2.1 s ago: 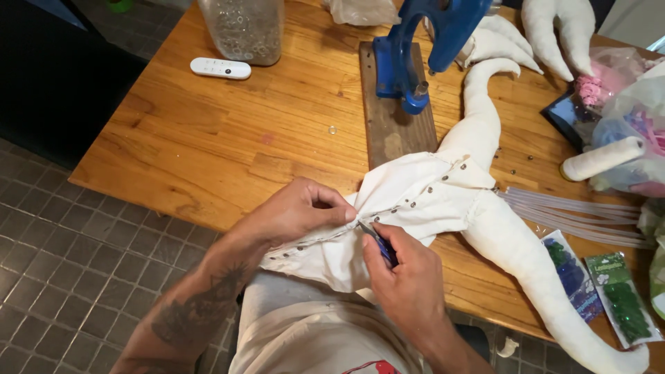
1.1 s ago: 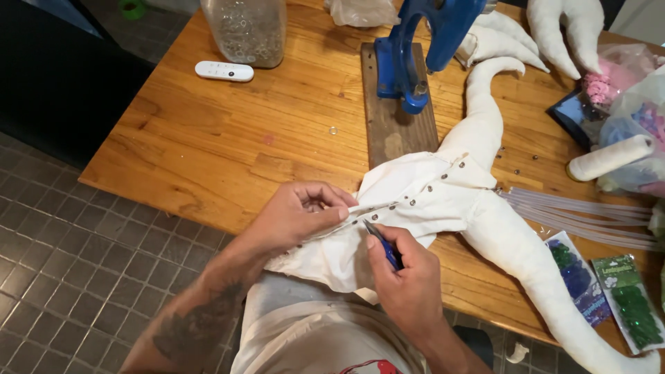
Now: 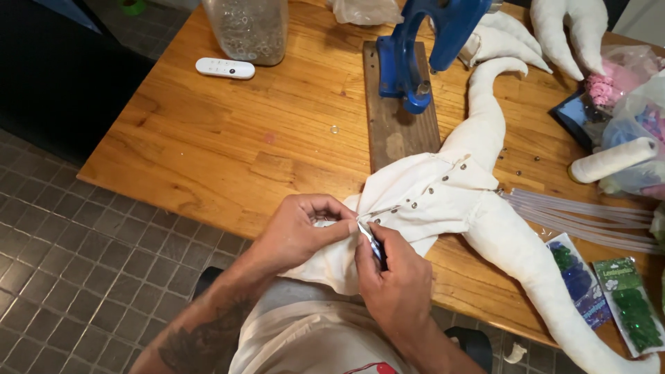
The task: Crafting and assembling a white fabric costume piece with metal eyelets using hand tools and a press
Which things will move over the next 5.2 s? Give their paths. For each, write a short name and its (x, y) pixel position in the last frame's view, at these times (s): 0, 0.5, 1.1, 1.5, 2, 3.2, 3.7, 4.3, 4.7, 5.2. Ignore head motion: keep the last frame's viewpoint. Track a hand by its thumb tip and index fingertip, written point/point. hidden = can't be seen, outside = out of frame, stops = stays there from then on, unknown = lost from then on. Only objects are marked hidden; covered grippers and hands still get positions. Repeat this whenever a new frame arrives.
blue thread snips: (374, 244) (378, 251) (380, 250) (380, 249) (379, 243) (377, 238) (376, 235) (372, 229) stops
left hand: (357, 223)/(355, 223) (357, 235)/(358, 230) (351, 216)/(341, 218) (352, 220)/(345, 221) (351, 215)/(343, 217) (354, 214)/(345, 215) (353, 211)/(343, 213) (351, 209)/(342, 212) (353, 208)/(346, 210) (354, 209)/(354, 213)
right hand: (363, 239)/(371, 227) (363, 243)/(374, 229) (367, 246)/(368, 235) (367, 245)/(370, 234) (365, 237)/(363, 233) (368, 238)/(376, 220) (367, 235)/(374, 216) (363, 230)/(369, 212) stops

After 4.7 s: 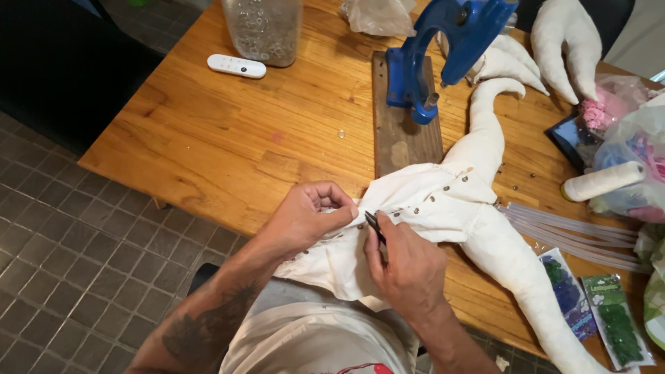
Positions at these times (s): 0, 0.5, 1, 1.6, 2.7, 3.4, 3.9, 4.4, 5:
blue thread snips: (377, 229) (377, 229) (377, 225) (385, 236) (381, 236) (379, 234) (383, 234) (565, 147) (539, 143)
left hand: (359, 210)/(352, 212) (360, 212)/(359, 216) (362, 212)/(361, 217) (362, 210)/(366, 215) (362, 212)/(365, 217) (362, 213)/(367, 217) (363, 213)/(366, 218) (358, 222)/(357, 224) (354, 218)/(352, 218)
right hand: (368, 230)/(377, 213) (371, 228)/(379, 213) (374, 228)/(381, 212) (374, 235)/(383, 220) (370, 234)/(382, 217) (369, 233)/(382, 218) (375, 234)/(383, 219) (548, 152)/(557, 145) (501, 169)/(503, 166)

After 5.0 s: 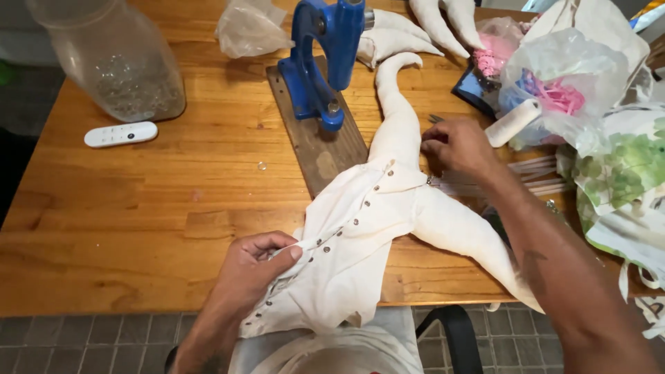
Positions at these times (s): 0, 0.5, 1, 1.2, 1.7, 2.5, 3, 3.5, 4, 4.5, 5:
white fabric hood with stuffed horns and eyelets: (359, 226) (353, 227) (349, 231) stops
small metal eyelet: hidden (428, 139) (360, 134) (334, 100) (331, 102) (337, 98) (329, 104) (333, 98) stops
right hand: (425, 144)/(426, 139) (430, 142)/(430, 136) (358, 131)/(364, 132) (339, 102)/(341, 104) (340, 108)/(336, 108) (340, 108)/(339, 96) (329, 106)/(330, 108) (334, 100)/(335, 99) (336, 100)/(333, 97) (338, 105)/(349, 79) (336, 105)/(337, 96)

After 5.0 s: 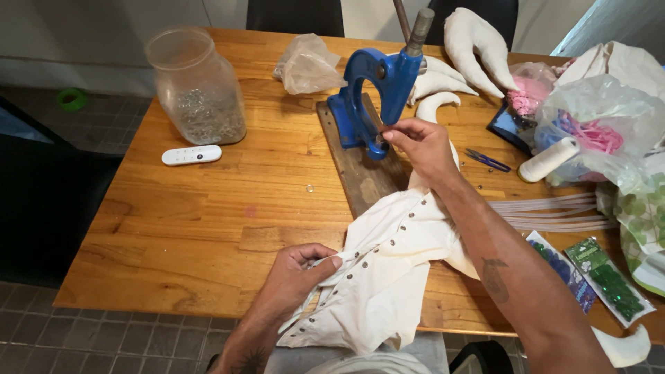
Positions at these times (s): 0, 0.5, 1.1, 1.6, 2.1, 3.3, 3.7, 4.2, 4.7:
white fabric hood with stuffed horns and eyelets: (391, 248) (391, 249) (395, 253) (413, 207) (409, 188) (402, 195) (404, 191) (403, 195) (405, 200)
blue hand press on wooden base: (367, 108) (367, 108) (367, 108) (367, 108) (367, 108) (367, 108) (367, 108) (379, 91) (404, 92)
left hand: (341, 262)/(340, 263) (341, 259)/(339, 259) (362, 208)/(364, 209) (390, 154)/(388, 152) (379, 133)/(378, 132) (380, 133)/(383, 123) (384, 140)/(384, 133) (384, 143)/(387, 135) (388, 149)/(390, 140)
right hand: (384, 136)/(385, 128) (385, 136)/(385, 127) (368, 201)/(357, 196) (404, 165)/(406, 163) (393, 132)/(392, 129) (387, 137)/(390, 134) outside outside outside

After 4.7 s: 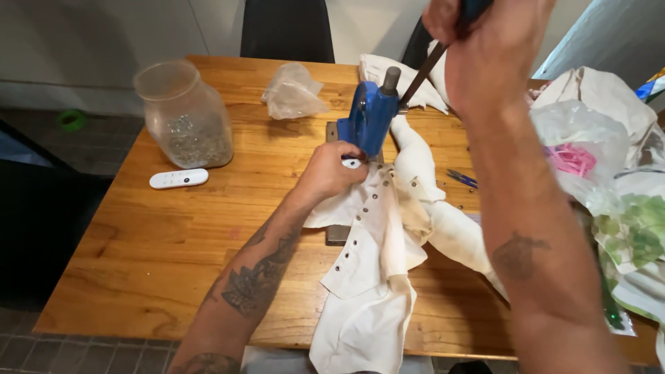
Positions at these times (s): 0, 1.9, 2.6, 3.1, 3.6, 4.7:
white fabric hood with stuffed horns and eyelets: (382, 220) (385, 238) (382, 237) (385, 245) (380, 244) (383, 259)
blue hand press on wooden base: (366, 123) (369, 139) (364, 141) stops
left hand: (365, 171)/(367, 162) (362, 283)/(353, 245) (359, 277)/(352, 242) (352, 260)/(349, 249) (347, 268)/(319, 230) (259, 290)/(244, 277)
right hand: outside/(465, 4) (405, 20)/(407, 10) (376, 175)/(383, 166) (355, 282)/(356, 281) (358, 291)/(357, 291) (422, 228)/(430, 202)

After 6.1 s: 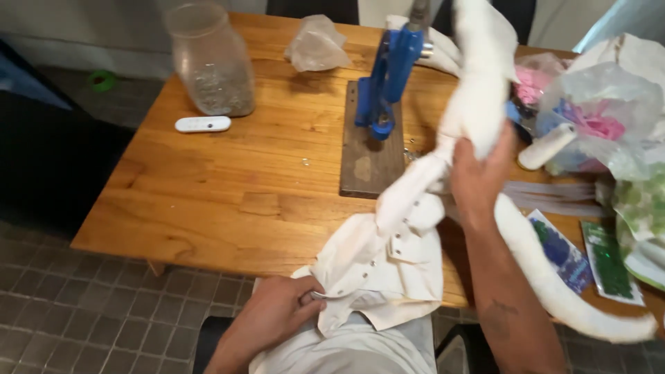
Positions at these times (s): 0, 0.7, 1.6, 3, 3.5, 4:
white fabric hood with stuffed horns and eyelets: (407, 213) (360, 217) (369, 204) (367, 211) (374, 225) (386, 221)
left hand: (325, 306)/(321, 302) (329, 316)/(326, 314) (326, 194)/(310, 160) (273, 271)/(275, 275) (333, 222)/(329, 205) (376, 115)/(384, 116)
right hand: (466, 141)/(504, 119) (333, 167)/(327, 118) (381, 163)/(401, 127) (427, 262)/(423, 257) (357, 312)/(362, 294) (391, 316)/(390, 307)

